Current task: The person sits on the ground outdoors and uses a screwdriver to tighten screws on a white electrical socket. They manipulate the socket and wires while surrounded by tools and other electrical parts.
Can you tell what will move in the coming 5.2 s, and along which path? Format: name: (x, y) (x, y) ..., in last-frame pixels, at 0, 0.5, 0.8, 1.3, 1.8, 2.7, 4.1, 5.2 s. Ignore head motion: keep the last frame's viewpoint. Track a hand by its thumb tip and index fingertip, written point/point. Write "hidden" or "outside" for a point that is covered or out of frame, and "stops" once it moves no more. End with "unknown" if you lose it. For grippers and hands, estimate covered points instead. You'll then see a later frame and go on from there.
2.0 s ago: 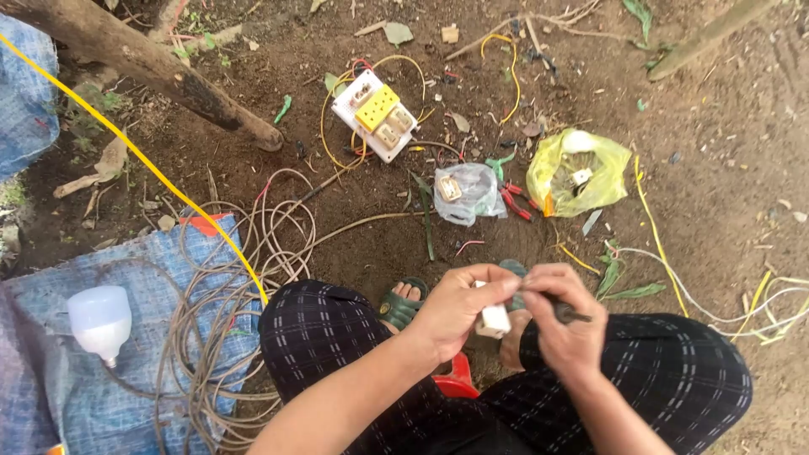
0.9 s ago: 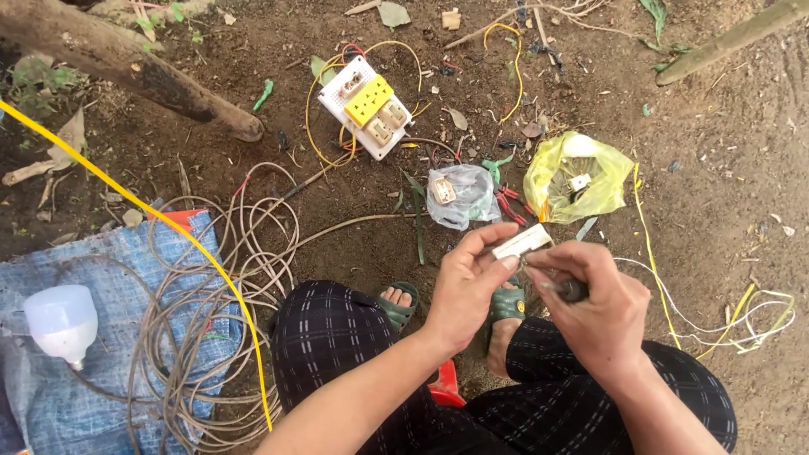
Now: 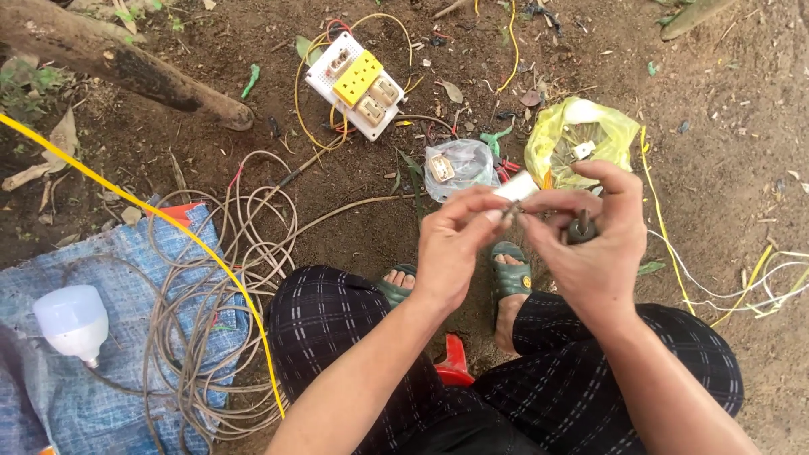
white electrical socket: (516, 191) (522, 199) (513, 196) (507, 190) (506, 192) (506, 198) (496, 183) (496, 179)
black-handled screwdriver: (580, 227) (563, 232) (557, 215) hidden hidden hidden hidden hidden
left hand: (503, 212)/(506, 199) (501, 214)/(506, 206) (490, 212)/(497, 207) (486, 205)/(492, 192) (491, 211)/(496, 208) (490, 215)/(494, 216) (478, 201)/(466, 173) (478, 196)/(450, 168)
right hand: (524, 212)/(578, 166) (510, 219)/(547, 178) (516, 244)/(548, 162) (531, 247)/(514, 204) (530, 247)/(509, 204) (530, 251)/(509, 204) (526, 225)/(513, 187) (529, 226)/(519, 208)

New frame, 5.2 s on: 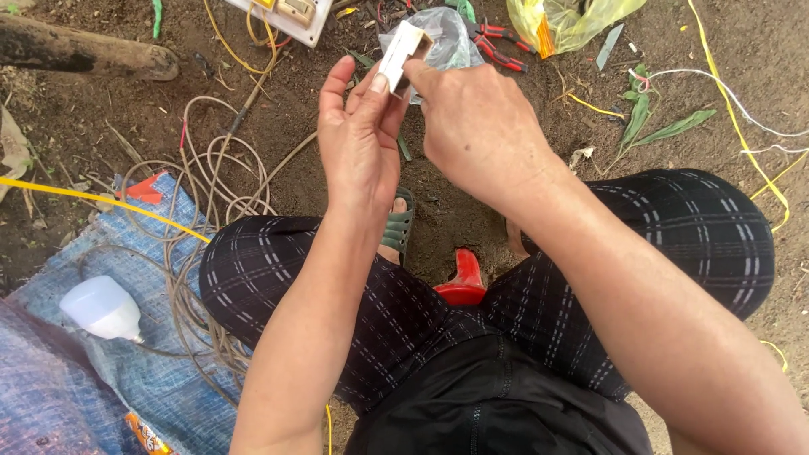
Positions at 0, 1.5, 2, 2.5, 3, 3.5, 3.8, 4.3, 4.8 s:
white electrical socket: (403, 57) (409, 61) (415, 75) (426, 90) stops
black-handled screwdriver: hidden hidden (468, 87) (477, 98) (474, 107) (470, 113) (469, 114) (478, 112) (459, 113)
left hand: (379, 86)/(348, 61) (377, 85)/(355, 65) (382, 89)/(373, 68) (393, 102)/(386, 76) (397, 103)/(391, 80) (409, 106)/(406, 87) stops
right hand: (437, 106)/(423, 86) (448, 104)/(417, 72) (471, 103)/(467, 72) (479, 117)/(473, 84) (481, 126)/(474, 91) (473, 127)/(473, 102) (468, 128)/(471, 106) (474, 125)/(476, 103) (465, 129)/(469, 110)

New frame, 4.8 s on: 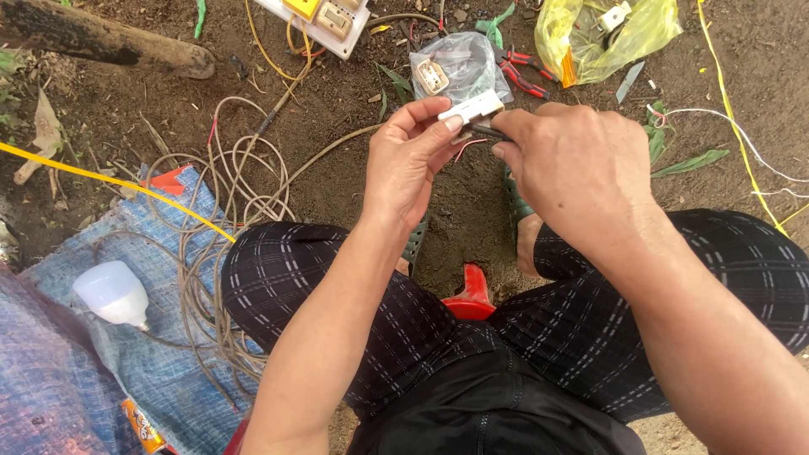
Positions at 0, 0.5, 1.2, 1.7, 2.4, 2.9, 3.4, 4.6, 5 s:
white electrical socket: (470, 112) (471, 116) (481, 147) (480, 156) (481, 149) (479, 142) (478, 135) stops
black-handled screwdriver: (504, 135) (511, 133) (519, 153) (508, 159) (504, 154) (500, 143) (493, 140) (496, 138) (497, 145)
left hand: (454, 124)/(447, 105) (450, 125)/(446, 111) (462, 151)/(465, 138) (462, 160)/(468, 148) (463, 155)/(468, 142) (460, 149)/(465, 138) (457, 144)/(462, 133) stops
right hand: (509, 152)/(514, 134) (514, 147)/(517, 117) (526, 152)/(531, 136) (524, 163)/(529, 151) (520, 160)/(526, 143) (525, 150)/(523, 132) stops

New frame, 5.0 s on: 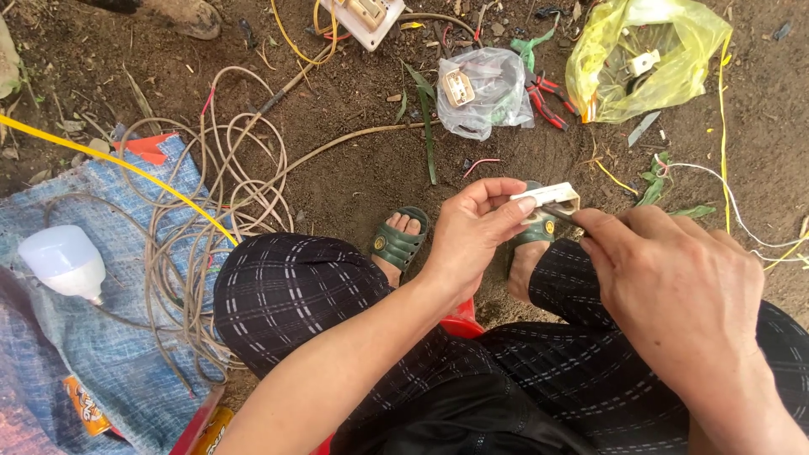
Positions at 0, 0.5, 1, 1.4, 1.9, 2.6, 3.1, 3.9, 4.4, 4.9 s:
black-handled screwdriver: (573, 221) (569, 222) (561, 220) (558, 217) (602, 230) (597, 229) (591, 231) (600, 232) stops
right hand: (600, 233)/(601, 216) (594, 237)/(595, 217) (582, 238)/(586, 217) (583, 232)/(578, 208) (613, 240)/(625, 221) (610, 236)/(618, 215) (604, 244)/(613, 223) (615, 244)/(621, 219) stops

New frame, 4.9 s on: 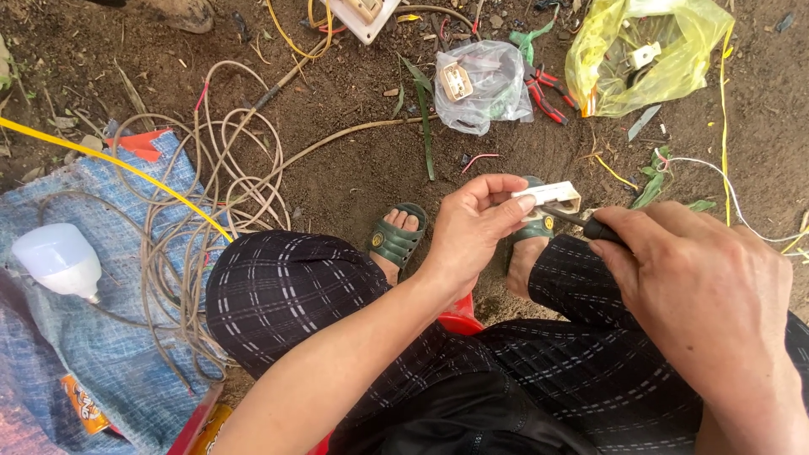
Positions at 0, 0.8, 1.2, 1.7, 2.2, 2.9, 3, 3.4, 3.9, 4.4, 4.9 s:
black-handled screwdriver: (597, 229) (595, 228) (593, 234) (589, 235) (598, 234) (580, 233) (580, 233) (582, 231) (579, 242) stops
right hand: (611, 239)/(618, 217) (607, 239)/(616, 216) (601, 244)/(607, 225) (596, 251)/(591, 223) (605, 248)/(601, 219) (587, 243)/(588, 217) (588, 245)/(587, 217) (588, 241)/(589, 212) (589, 250)/(598, 232) (585, 248)/(594, 225) (594, 253)/(601, 231)

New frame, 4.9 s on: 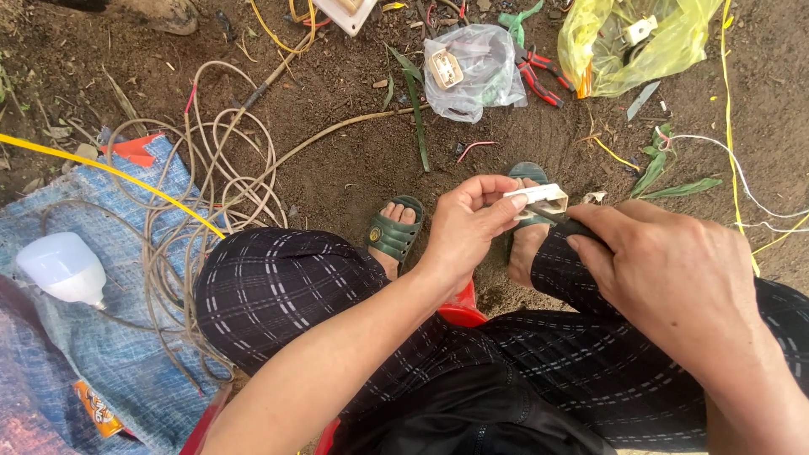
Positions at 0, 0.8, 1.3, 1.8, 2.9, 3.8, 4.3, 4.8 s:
right hand: (586, 240)/(593, 217) (598, 238)/(604, 213) (593, 233)/(599, 201) (601, 236)/(604, 207) (599, 239)/(603, 206) (595, 240)/(599, 209) (589, 237)/(594, 208) (601, 230)/(609, 203)

